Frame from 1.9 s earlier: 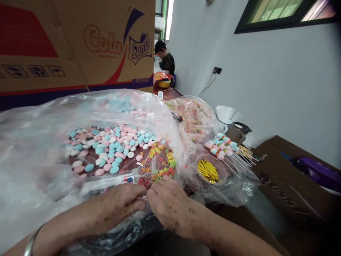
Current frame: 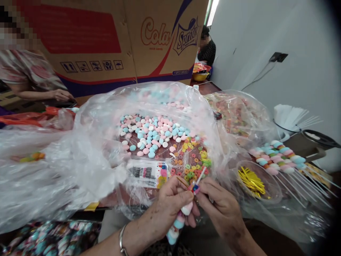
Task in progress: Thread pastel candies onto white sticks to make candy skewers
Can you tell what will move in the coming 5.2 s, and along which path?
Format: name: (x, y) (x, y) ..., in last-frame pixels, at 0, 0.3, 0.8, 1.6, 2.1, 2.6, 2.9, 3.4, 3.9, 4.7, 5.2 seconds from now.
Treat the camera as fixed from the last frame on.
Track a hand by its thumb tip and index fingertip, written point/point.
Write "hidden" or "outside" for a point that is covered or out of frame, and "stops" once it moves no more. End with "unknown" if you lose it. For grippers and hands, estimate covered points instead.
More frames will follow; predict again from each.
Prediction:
wrapped candy skewer with blue tip: (181, 218) (179, 210) (165, 212) (167, 213) (168, 213) (160, 164) (156, 159) (116, 172) hidden hidden hidden
clear printed candy wrapper: (147, 173) (147, 173) (147, 173) (147, 173) (147, 173) (147, 173) (147, 173) (147, 173) (147, 173) (154, 176) (155, 177)
gold twist tie: (184, 183) (183, 182) hidden hidden hidden (166, 181) (165, 177) hidden hidden hidden hidden
left hand: (194, 191)/(190, 194) (191, 185)/(186, 189) (187, 220)/(188, 218) (185, 177)/(190, 173) (144, 147)/(169, 190) (169, 153)/(171, 152) (170, 153)/(163, 150) (133, 181)/(126, 167) (129, 182)/(129, 185) (153, 172)/(149, 172) (153, 166)/(152, 172)
right hand: (198, 191)/(196, 203) (195, 190)/(189, 198) (192, 213)/(179, 209) (195, 165)/(191, 168) (182, 171)/(178, 178) (174, 181)/(169, 188) (172, 178)/(165, 187) (142, 217)/(150, 227) (147, 214)/(151, 225) (162, 199)/(163, 212) (171, 177)/(173, 168)

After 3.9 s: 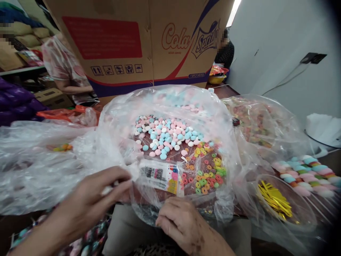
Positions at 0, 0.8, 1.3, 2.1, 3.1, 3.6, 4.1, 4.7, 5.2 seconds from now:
candy skewer with pink tip: hidden hidden hidden hidden hidden hidden (308, 180) (228, 184) (215, 188)
clear printed candy wrapper: (158, 175) (164, 177) (166, 179) (180, 190) (202, 202) (200, 198) (181, 189) (172, 187) (170, 189)
left hand: (144, 181)/(143, 183) (164, 173)/(160, 173) (165, 168)/(164, 173) (193, 180)/(180, 192) unknown
right hand: (159, 216)/(161, 228) (174, 202)/(174, 216) (184, 182)/(186, 172) (204, 179)/(208, 198) (216, 192)/(218, 210) (329, 204)/(323, 208) outside (284, 206)/(265, 196) (272, 209)/(257, 200)

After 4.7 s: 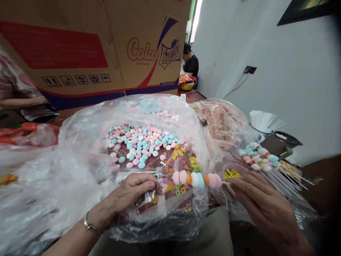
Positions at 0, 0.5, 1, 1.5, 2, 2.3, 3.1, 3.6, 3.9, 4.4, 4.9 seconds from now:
candy skewer with pink tip: (198, 180) (188, 187) (175, 192) (169, 198) (164, 202) (163, 196) (158, 178) (158, 180) (158, 179) (156, 181) (158, 178)
clear printed candy wrapper: (149, 196) (148, 198) (143, 208) (145, 217) (146, 217) (145, 200) (144, 156) (143, 159) stops
left hand: (156, 184)/(158, 193) (157, 186)/(159, 193) (167, 200)/(167, 203) (175, 213)/(170, 214) (174, 217)/(174, 209) (177, 193)/(192, 189) (163, 151)/(161, 155) (160, 149)/(156, 161) (152, 154)/(154, 161) (146, 151)/(149, 155) (145, 153)/(149, 158)
right hand: (236, 187)/(224, 183) (229, 193)/(219, 188) (211, 187)/(203, 188) (201, 185)/(199, 194) (190, 205)/(190, 215) (185, 201)/(185, 215) (168, 205)/(167, 218) (173, 198)/(170, 214) (176, 201)/(171, 209) (170, 207)/(169, 218) (168, 201)/(170, 216)

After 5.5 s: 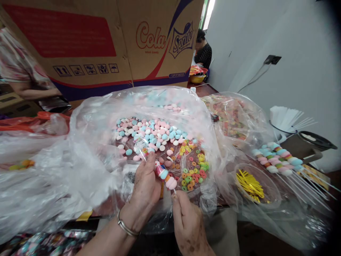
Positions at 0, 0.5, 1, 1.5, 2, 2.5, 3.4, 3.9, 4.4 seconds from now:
candy skewer with pink tip: (164, 174) (160, 174) (166, 169) (162, 171) (162, 170) (161, 171) (165, 170) (163, 160) (166, 159)
clear printed candy wrapper: (147, 153) (152, 151) (160, 154) (152, 153) (156, 154) (156, 156) (160, 161) (161, 155) (165, 157)
left hand: (158, 150)/(156, 156) (159, 148)/(157, 150) (170, 154)/(168, 159) (162, 144)/(158, 151) (163, 148)/(163, 156) (158, 146)/(161, 155) (170, 157)/(168, 164) (173, 158)/(170, 166) (179, 173)/(187, 183)
right hand: (174, 199)/(171, 207) (166, 198)/(167, 210) (171, 190)/(172, 204) (175, 196)/(168, 188) (169, 192)/(171, 208) (172, 197)/(170, 207) (171, 189)/(170, 204) (177, 194)/(172, 204) (179, 188)/(174, 197)

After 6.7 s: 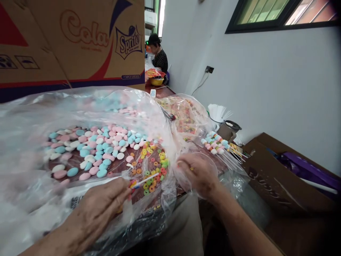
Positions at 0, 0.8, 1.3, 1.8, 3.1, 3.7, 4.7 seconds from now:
candy skewer with pink tip: hidden (114, 215) (111, 212) (113, 207) (112, 200) (115, 192) (103, 205)
clear printed candy wrapper: hidden (113, 217) (110, 214) (112, 209) (110, 202) (114, 194) (100, 208)
gold twist tie: hidden hidden hidden hidden (135, 169) (125, 168) (127, 176)
right hand: (180, 165)/(177, 171) (205, 165)/(198, 161) (205, 165)/(198, 160) unknown

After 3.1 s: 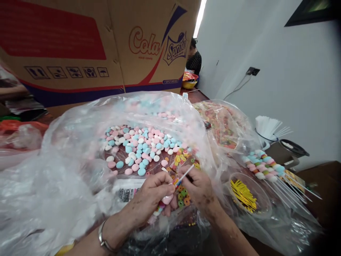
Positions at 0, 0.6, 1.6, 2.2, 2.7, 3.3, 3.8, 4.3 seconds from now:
candy skewer with pink tip: (160, 207) (163, 199) (152, 210) (163, 207) (173, 204) (170, 162) (148, 165) hidden
clear printed candy wrapper: (159, 209) (162, 202) (150, 211) (162, 209) (173, 207) (170, 160) (147, 163) hidden
gold twist tie: (176, 178) (171, 177) (172, 186) (170, 183) (169, 180) (165, 180) (158, 179) hidden
left hand: (178, 188)/(172, 192) (176, 180)/(171, 184) (176, 206)/(177, 205) (174, 195)/(174, 196) (179, 167)/(172, 177) (154, 154)/(170, 158) (162, 168)/(157, 165) unknown
right hand: (181, 176)/(177, 180) (173, 184)/(173, 192) (176, 198)/(172, 198) (180, 188)/(174, 189) (177, 180)/(170, 182) (176, 176)/(172, 186) (160, 186)/(156, 198) (158, 189)/(154, 193)

